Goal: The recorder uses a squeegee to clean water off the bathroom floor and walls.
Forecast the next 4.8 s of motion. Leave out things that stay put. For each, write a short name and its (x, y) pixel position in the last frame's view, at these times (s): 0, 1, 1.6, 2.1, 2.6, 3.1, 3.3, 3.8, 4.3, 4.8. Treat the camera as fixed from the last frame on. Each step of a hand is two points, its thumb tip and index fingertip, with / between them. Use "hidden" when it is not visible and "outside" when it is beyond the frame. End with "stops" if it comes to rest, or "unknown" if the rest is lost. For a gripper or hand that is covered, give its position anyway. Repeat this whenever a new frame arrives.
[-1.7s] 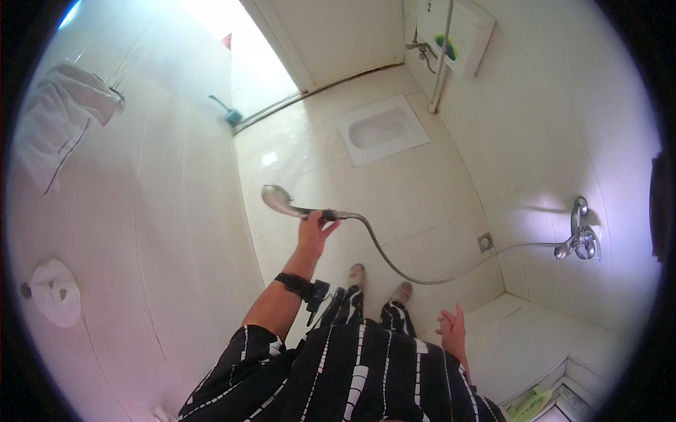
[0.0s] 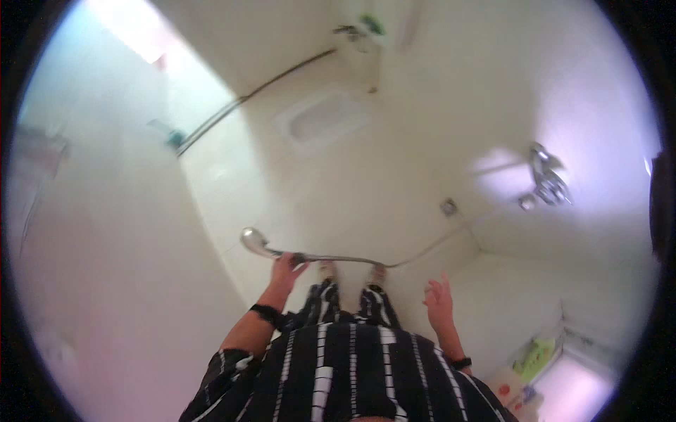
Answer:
chrome handheld shower head: (264, 248) (258, 220) (277, 209) (318, 191) (387, 210) (436, 213) (480, 182) (529, 114) (484, 103) (416, 99)
left hand: (298, 254)/(299, 254) (290, 233)/(287, 230) (306, 232)/(301, 228) (332, 227)/(328, 219) (377, 243)/(373, 229) (408, 243)/(409, 216) (387, 216)/(391, 197) (356, 169)/(359, 158) (456, 141)/(456, 121) (416, 130)/(412, 117)
right hand: (429, 289)/(441, 272) (540, 213)/(559, 199) (470, 258)/(492, 243) (426, 267)/(439, 247) (396, 253)/(405, 229) (413, 232)/(414, 221) (451, 202)/(448, 189) (502, 127)/(503, 123) (459, 113)/(468, 114) (528, 197)/(525, 201)

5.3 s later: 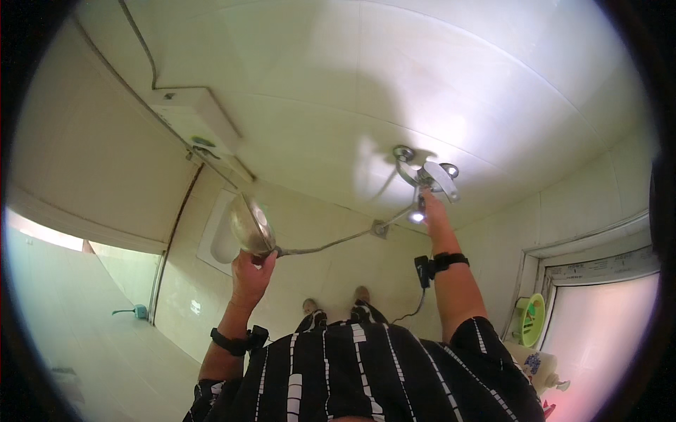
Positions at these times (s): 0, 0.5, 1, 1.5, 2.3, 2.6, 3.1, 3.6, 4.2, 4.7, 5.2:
chrome handheld shower head: (255, 232) (247, 189) outside hidden hidden hidden hidden hidden hidden hidden hidden
left hand: (269, 250)/(265, 240) (262, 214)/(249, 198) outside unknown
right hand: (425, 184)/(416, 198) (422, 185)/(426, 189) (412, 186)/(412, 195) (411, 184)/(410, 191) (415, 189)/(412, 203) (416, 188)/(411, 199) (414, 194)/(416, 198) (417, 191)/(414, 199) (422, 188)/(418, 196) (419, 251)/(429, 242) (327, 318)/(332, 298)

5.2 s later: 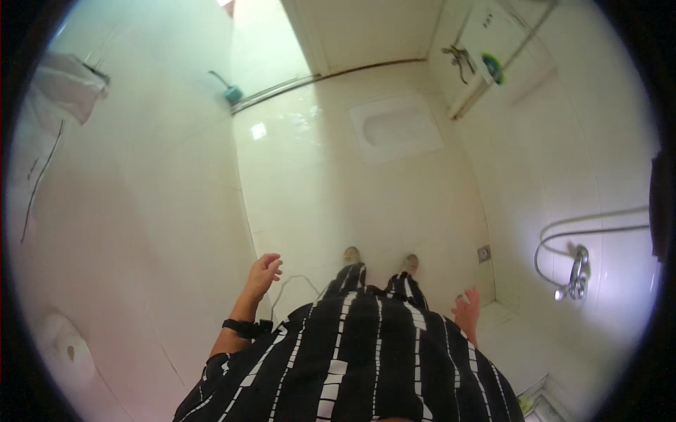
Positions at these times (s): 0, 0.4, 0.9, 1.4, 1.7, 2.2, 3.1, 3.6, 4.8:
left hand: (278, 257)/(278, 253) (274, 242)/(275, 240) (257, 221)/(258, 222) (228, 182)/(231, 186) (190, 141)/(194, 144) (190, 71)/(193, 74) (195, 9)/(199, 12) outside outside
right hand: (458, 294)/(472, 282) (453, 252)/(466, 239) (437, 175)/(447, 163) (396, 140)/(406, 130) (361, 127)/(373, 118) (336, 98)/(337, 103) (271, 22)/(273, 25) outside outside

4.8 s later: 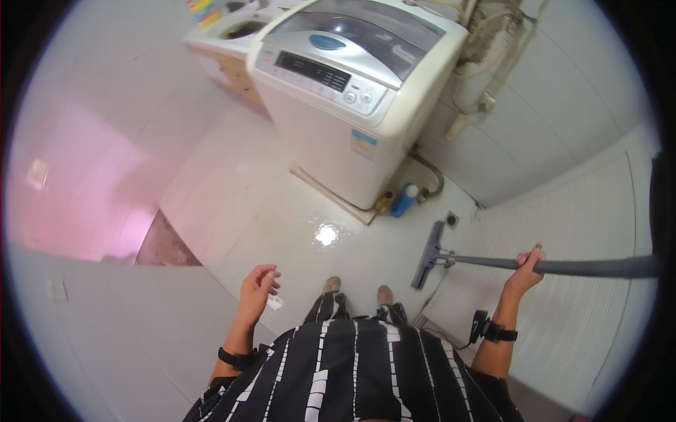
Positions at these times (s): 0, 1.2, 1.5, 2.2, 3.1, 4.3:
gray long-handled squeegee: (518, 265) (399, 233) (420, 262) (415, 293) (370, 337) (355, 332)
left hand: (272, 270)/(276, 265) (458, 227)/(449, 234) (461, 223)/(448, 235) (483, 285)/(457, 282) (381, 361)/(392, 344) (278, 304)/(303, 296)
right hand: (535, 243)/(527, 257) (389, 232)/(406, 226) (385, 283)/(404, 282) (417, 305)/(410, 303) (397, 349)/(392, 344) (364, 324)/(358, 322)

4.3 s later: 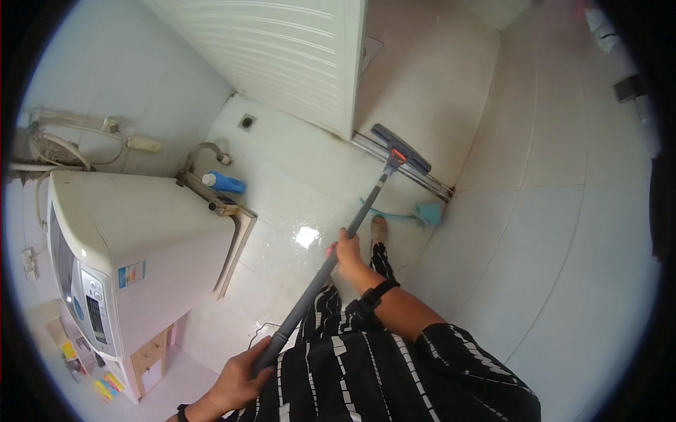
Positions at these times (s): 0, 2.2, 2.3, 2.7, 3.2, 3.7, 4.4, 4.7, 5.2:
gray long-handled squeegee: (343, 243) (415, 184) (425, 180) (451, 125) (401, 176) (338, 163) (340, 125) (345, 132) (369, 184)
left hand: (271, 367)/(265, 336) (362, 275)/(360, 247) (374, 265)/(370, 238) (428, 173)/(421, 154) (325, 276)/(324, 241) (185, 273)/(195, 226) (156, 159)/(202, 118) (171, 161)/(211, 127) (225, 278)/(237, 243)
right hand: (341, 225)/(342, 229) (397, 193)/(390, 201) (406, 184)/(399, 193) (431, 141)/(428, 143) (392, 167)/(390, 172) (321, 156)/(323, 160) (334, 118)/(331, 122) (346, 128)/(346, 134) (356, 181)/(359, 186)

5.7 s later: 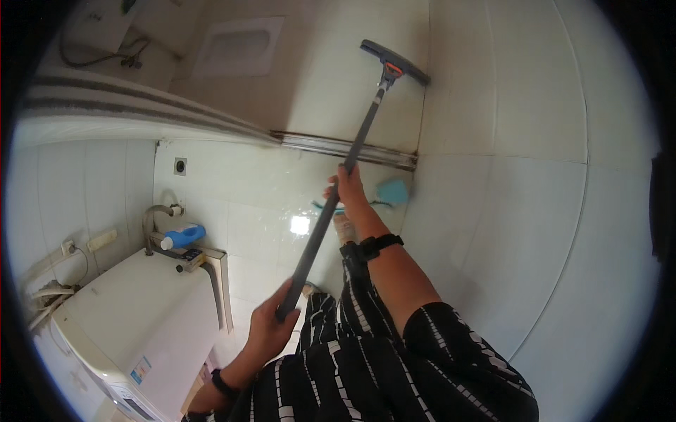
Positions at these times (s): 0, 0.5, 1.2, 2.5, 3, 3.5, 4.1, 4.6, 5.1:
gray long-handled squeegee: (344, 175) (378, 113) (415, 70) (328, 115) (312, 111) (314, 112) (313, 111) (297, 100) (311, 105)
teal toilet brush: (370, 204) (370, 204) (370, 204) (370, 204) (370, 204) (370, 204) (370, 204) (348, 202) (369, 206)
teal toilet brush holder: (393, 192) (393, 192) (393, 192) (393, 192) (394, 178) (400, 170) stops
left hand: (298, 306)/(288, 275) (354, 215)/(340, 183) (429, 134)/(406, 115) (296, 194)/(296, 180) (294, 196)/(293, 179) (294, 196)/(292, 181) (292, 196)/(290, 179) (284, 197)/(283, 178) (287, 192)/(286, 180)
right hand: (340, 164)/(342, 164) (362, 127)/(357, 129) (403, 87)/(392, 99) (367, 220)/(368, 222) (385, 195)/(379, 195) (403, 197)/(398, 198) (379, 211)/(374, 211) (338, 214)/(339, 216) (359, 216)/(355, 216)

